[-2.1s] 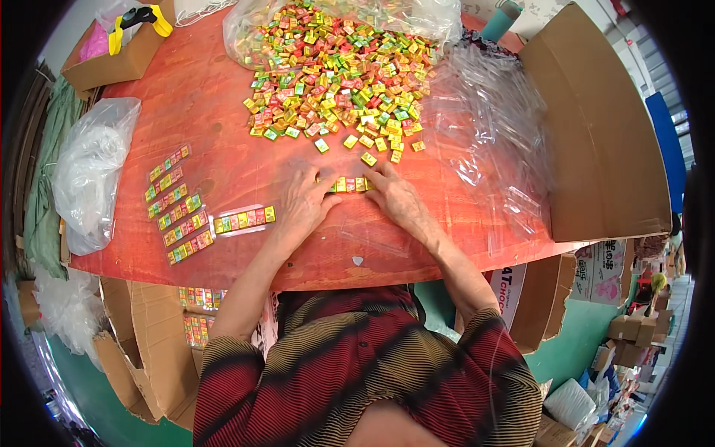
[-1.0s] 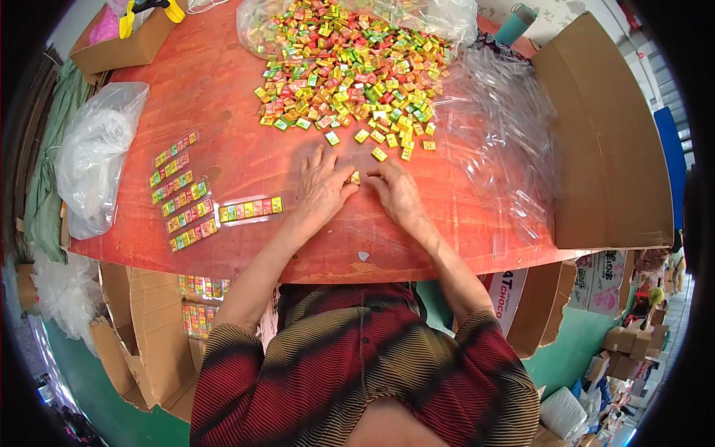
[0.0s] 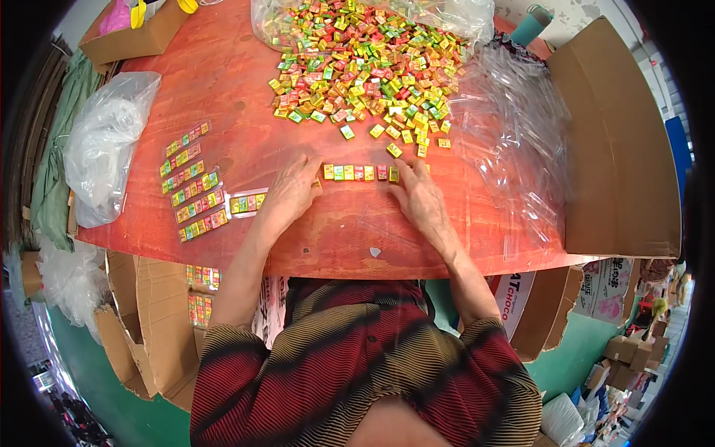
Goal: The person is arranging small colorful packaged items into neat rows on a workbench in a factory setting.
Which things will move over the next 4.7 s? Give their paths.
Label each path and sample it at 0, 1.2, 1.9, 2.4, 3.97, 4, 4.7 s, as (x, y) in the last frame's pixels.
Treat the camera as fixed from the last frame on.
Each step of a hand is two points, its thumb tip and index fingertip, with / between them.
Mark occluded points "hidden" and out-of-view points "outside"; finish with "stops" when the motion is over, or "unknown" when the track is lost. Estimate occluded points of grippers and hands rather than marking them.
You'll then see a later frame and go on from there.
row of colorful candies: (361, 173) (372, 178) (404, 232) (406, 232) hidden hidden (294, 249)
filled clear candy tray: (250, 203) (250, 203) (250, 203) (250, 203) (250, 203) (250, 203) (261, 230)
left hand: (320, 192)/(322, 161) (362, 188)/(364, 169) (387, 238)/(388, 212) (377, 226)/(380, 201) (384, 256)/(381, 214) (378, 255)/(373, 214) (325, 248)/(299, 213)
right hand: (397, 189)/(403, 163) (389, 189)/(389, 174) (424, 252)/(429, 229) (421, 255)/(427, 231) (381, 271)/(382, 233) (376, 267)/(375, 230) (342, 236)/(334, 222)

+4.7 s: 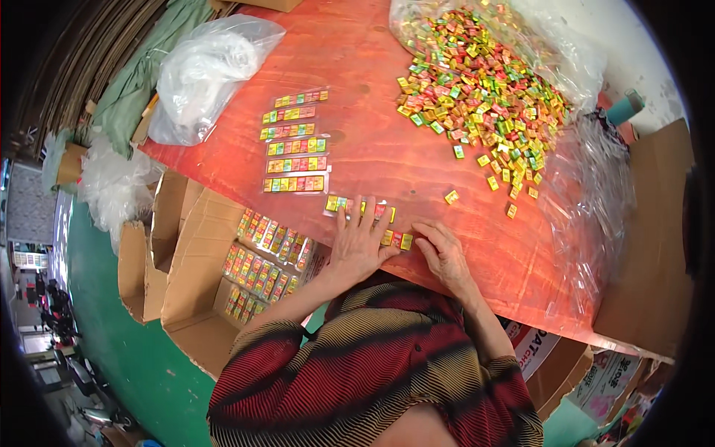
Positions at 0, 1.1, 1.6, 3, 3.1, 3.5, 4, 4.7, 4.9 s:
row of colorful candies: (385, 237) (312, 213) (312, 167) hidden hidden (278, 89) stops
filled clear candy tray: (360, 209) (299, 194) (300, 147) hidden hidden (274, 77) stops
filled clear candy tray: (295, 184) (294, 175) (296, 131) hidden hidden (293, 64) stops
filled clear candy tray: (296, 164) (296, 156) (298, 115) hidden hidden (309, 54) stops
filled clear candy tray: (296, 146) (297, 139) (301, 100) hidden hidden (312, 45) stops
filled clear candy tray: (287, 132) (287, 124) (292, 88) hidden hidden hidden hidden hidden hidden
filled clear candy tray: (288, 115) (288, 110) (296, 75) hidden hidden hidden hidden hidden hidden
filled clear candy tray: (301, 98) (301, 94) (308, 64) hidden hidden hidden hidden hidden hidden
clear plastic tray: hidden hidden hidden hidden hidden hidden (482, 216) (444, 231) (426, 231)
left hand: (397, 248)/(387, 208) (325, 204)/(297, 177) (319, 158)/(298, 133) (294, 97)/(291, 78) (296, 96)/(293, 75) (388, 159)/(396, 133) (462, 212)/(475, 190) (440, 250)/(449, 237) (429, 253)/(438, 241)
right hand: (420, 243)/(418, 227) (346, 245)/(339, 205) (395, 240)/(397, 204) (396, 264)/(404, 240) (396, 263)/(403, 239) (541, 267)/(559, 254) (491, 253)/(493, 239) (526, 284)/(530, 283) (486, 282)/(492, 276)

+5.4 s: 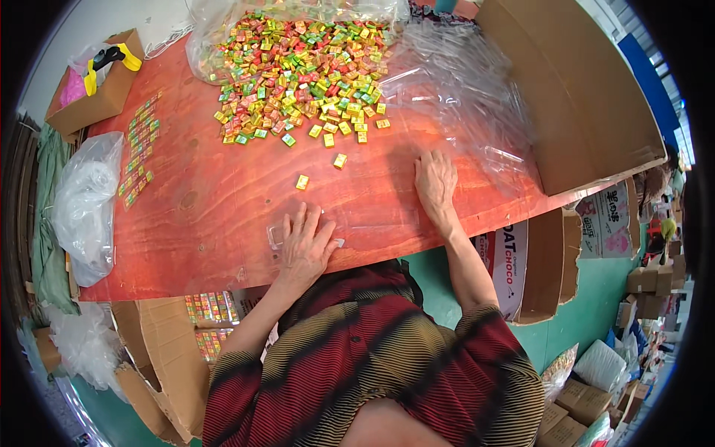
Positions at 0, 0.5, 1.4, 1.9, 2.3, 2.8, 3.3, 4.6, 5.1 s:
row of colorful candies: hidden hidden hidden hidden (279, 177) (262, 186) (263, 189) (306, 175) (311, 173)
left hand: (336, 243)/(332, 223) (326, 242)/(324, 222) (293, 168)/(283, 146) (286, 175)/(281, 156) (284, 181)/(274, 183) (272, 191)/(258, 187) (275, 196)/(263, 181) (312, 185)/(304, 169) (318, 182)/(311, 165)
right hand: (420, 165)/(425, 162) (405, 211)/(408, 190) (328, 152)/(324, 137) (296, 171)/(287, 158) (306, 156)/(298, 149) (292, 171)/(280, 164) (284, 168)/(277, 159) (333, 156)/(332, 145) (336, 153)/(335, 139)

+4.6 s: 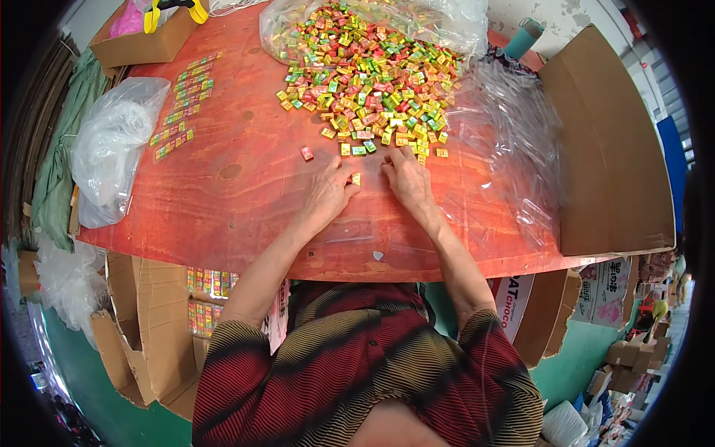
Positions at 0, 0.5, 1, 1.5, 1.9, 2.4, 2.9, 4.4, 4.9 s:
row of colorful candies: (355, 179) (361, 179) (365, 187) (371, 189) (374, 189) (374, 190) hidden (363, 189) (357, 190)
left hand: (358, 190)/(355, 172) (365, 190)/(363, 171) (363, 194)/(359, 178) (370, 201)/(369, 176) (371, 201)/(371, 182) (366, 203)/(367, 185) (370, 198)/(365, 184) (356, 203)/(359, 178) (346, 201)/(350, 181)
right hand: (385, 169)/(388, 158) (391, 167)/(393, 153) (379, 197)/(382, 186) (396, 187)/(401, 176) (401, 191)/(407, 184) (387, 166)/(386, 153) (312, 152)/(310, 148) (378, 204)/(374, 180) (377, 203)/(370, 183)

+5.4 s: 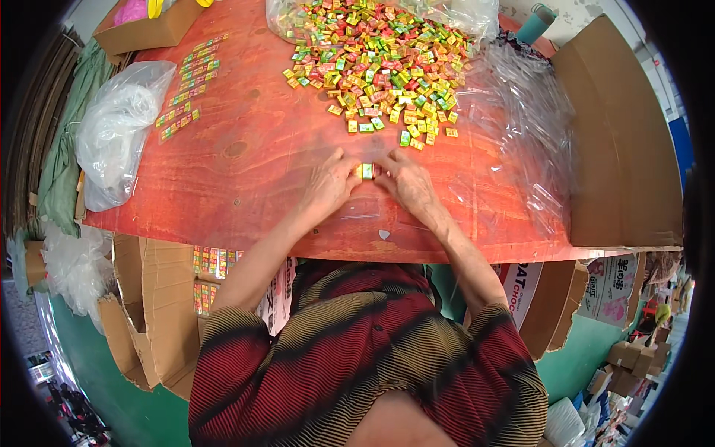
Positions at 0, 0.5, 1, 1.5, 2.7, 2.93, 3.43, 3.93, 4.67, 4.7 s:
clear plastic tray: (347, 210) (333, 210) (325, 203) (282, 190) (245, 170) stops
clear plastic tray: hidden hidden hidden (384, 215) (345, 219) stops
row of colorful candies: (365, 171) (333, 210) (324, 204) (281, 190) (245, 170) stops
row of colorful candies: hidden hidden hidden hidden (348, 165) (362, 155) (374, 160) (379, 160) stops
left hand: (357, 184)/(358, 168) (337, 240)/(323, 208) (331, 244)/(317, 205) (317, 224)/(312, 187) (357, 175)/(351, 163) (365, 170)/(356, 157) (378, 175)/(376, 151) (379, 173)/(380, 154) (383, 172)/(387, 152) (383, 173)/(387, 153)
right hand: (382, 184)/(375, 163) (355, 249)/(362, 208) (331, 250)/(347, 202) (384, 231)/(392, 203) (383, 158)/(384, 149) (382, 161)/(375, 153) (412, 152)/(413, 140) (413, 143)/(415, 130) (432, 157)/(431, 154) (430, 161)/(429, 158)

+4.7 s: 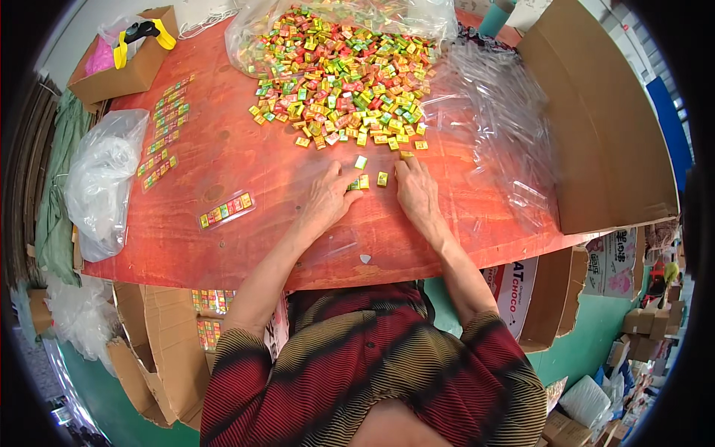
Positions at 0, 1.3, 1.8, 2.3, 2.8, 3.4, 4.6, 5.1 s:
row of colorful candies: (359, 182) (330, 188) (340, 188) (362, 185) stops
left hand: (360, 195)/(361, 175) (332, 200)/(328, 182) (333, 199)/(328, 177) (356, 196)/(353, 175) (355, 198)/(353, 180) unknown
right hand: (405, 176)/(403, 172) (341, 182)/(337, 161) (334, 136)/(331, 132) (330, 133)/(334, 129) (369, 189)/(371, 174) (383, 188)/(389, 178) (373, 188)/(374, 176) (390, 196)/(390, 173)

